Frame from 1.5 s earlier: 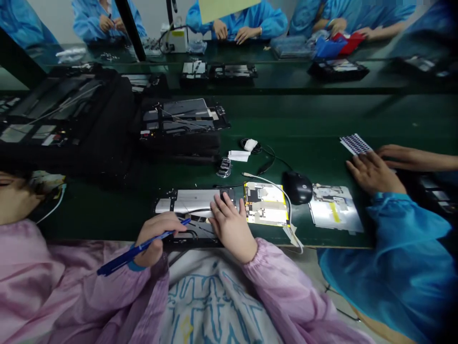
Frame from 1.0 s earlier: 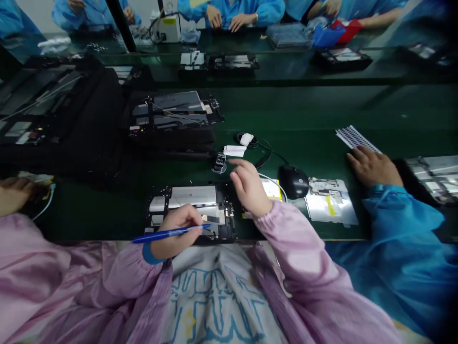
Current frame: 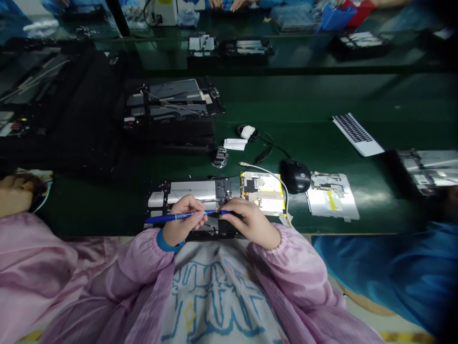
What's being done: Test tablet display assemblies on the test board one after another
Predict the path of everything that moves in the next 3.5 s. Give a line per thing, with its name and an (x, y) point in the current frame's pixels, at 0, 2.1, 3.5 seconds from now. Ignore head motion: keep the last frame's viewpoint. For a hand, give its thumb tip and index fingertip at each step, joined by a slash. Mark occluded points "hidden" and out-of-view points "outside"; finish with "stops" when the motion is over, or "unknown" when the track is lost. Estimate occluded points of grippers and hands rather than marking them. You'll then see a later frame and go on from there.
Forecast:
blue pen: (182, 216) (133, 196) hidden
tablet display assembly: (193, 206) (220, 86) (158, 78)
tablet display assembly: (172, 100) (172, 100) (187, 217)
left hand: (204, 211)/(197, 213) (145, 187)/(149, 195) unknown
right hand: (221, 215)/(217, 215) (227, 76)/(230, 79) (228, 204)/(228, 190)

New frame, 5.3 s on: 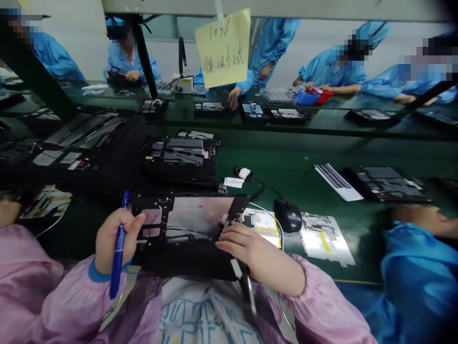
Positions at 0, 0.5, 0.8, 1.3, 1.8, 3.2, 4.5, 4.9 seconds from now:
blue pen: (119, 245) (113, 288) (127, 264) (139, 243) (139, 244) (239, 215) (242, 219) (243, 218)
tablet display assembly: (188, 222) (189, 239) (191, 236) (194, 233) (191, 240) (219, 237) stops
left hand: (142, 215)/(126, 234) (143, 266)/(154, 247) unknown
right hand: (234, 250)/(212, 248) (228, 230)/(212, 225) unknown

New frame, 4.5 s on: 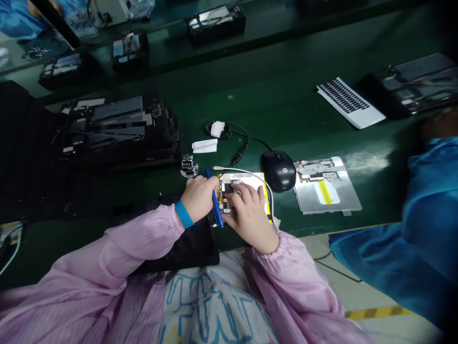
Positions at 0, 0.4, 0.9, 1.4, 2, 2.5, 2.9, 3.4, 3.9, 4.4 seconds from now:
blue pen: (214, 198) (215, 197) (215, 199) (214, 198) (216, 198) (217, 198) (213, 193) (233, 232) (213, 208) (218, 206)
left hand: (213, 190)/(214, 195) (213, 188)/(214, 193) (214, 192)/(215, 196) (213, 189)/(215, 195) (213, 192)/(215, 196) (213, 194)/(216, 197) (223, 187)/(214, 189) (242, 224)/(238, 228) (219, 198)/(215, 205) (220, 196)/(219, 201)
right hand: (220, 212)/(225, 198) (221, 211)/(226, 198) (221, 212)/(226, 198) (221, 212)/(225, 197) (221, 212)/(226, 198) (222, 213)/(220, 197) (235, 216)/(228, 202) (246, 218)/(247, 219) (233, 207)/(232, 204) (231, 212)/(227, 201)

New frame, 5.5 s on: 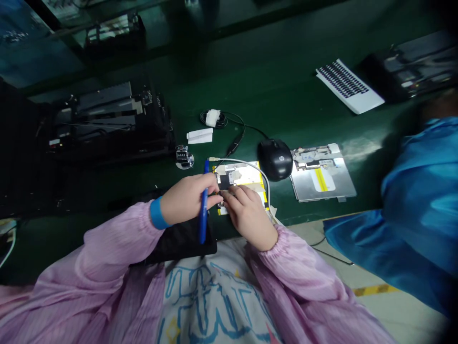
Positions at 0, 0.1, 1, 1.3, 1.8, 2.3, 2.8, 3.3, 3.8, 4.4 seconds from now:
blue pen: (205, 202) (174, 203) (72, 231) (81, 228) (88, 228) (92, 227) (78, 238) (71, 244) (79, 236) (88, 230)
tablet display assembly: (172, 234) (172, 234) (152, 231) (158, 226) (160, 231) (156, 231) (149, 240) (148, 241) (154, 233) (163, 228)
left hand: (219, 197)/(211, 196) (195, 196)/(188, 194) (93, 211)/(86, 219) (104, 209)/(95, 213) (106, 212)/(97, 218) (104, 211)/(99, 219) (77, 220)/(95, 221) (59, 236)/(92, 225) (91, 216)/(95, 221) (108, 214)/(99, 217)
right hand: (225, 204)/(220, 193) (225, 205)/(219, 194) (227, 188)/(225, 178) (216, 203)/(215, 185) (171, 226)/(174, 200) (158, 262)/(136, 258) (119, 227)/(115, 209) (96, 235)/(107, 234) (209, 213)/(213, 219) outside/(138, 330)

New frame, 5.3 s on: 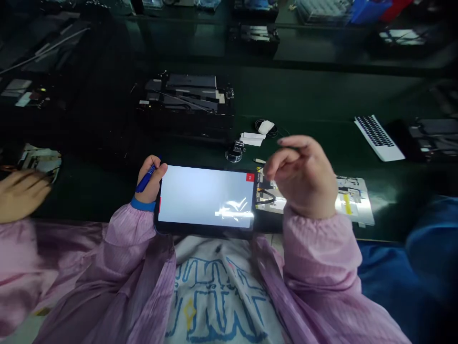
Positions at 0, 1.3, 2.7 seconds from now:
left hand: (167, 163)/(158, 169) (163, 164)/(156, 173) (157, 165)/(150, 177)
right hand: (306, 157)/(285, 145) (255, 166)/(235, 157) (205, 234)/(199, 215)

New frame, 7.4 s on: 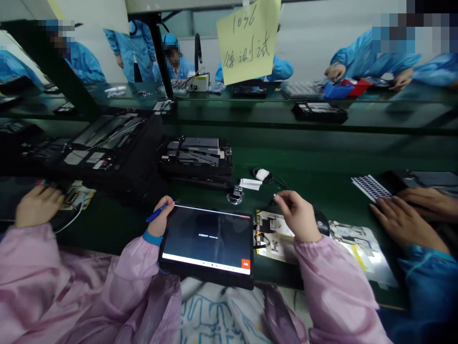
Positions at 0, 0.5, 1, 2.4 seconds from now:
white USB cable: (278, 199) (272, 236) (314, 240) (311, 244)
left hand: (174, 202)/(169, 208) (174, 201)/(170, 205) (176, 196)/(170, 197) (177, 199)/(168, 200)
right hand: (275, 198)/(276, 197) (264, 235)/(267, 241) (264, 239)/(267, 244) (261, 245)/(261, 249)

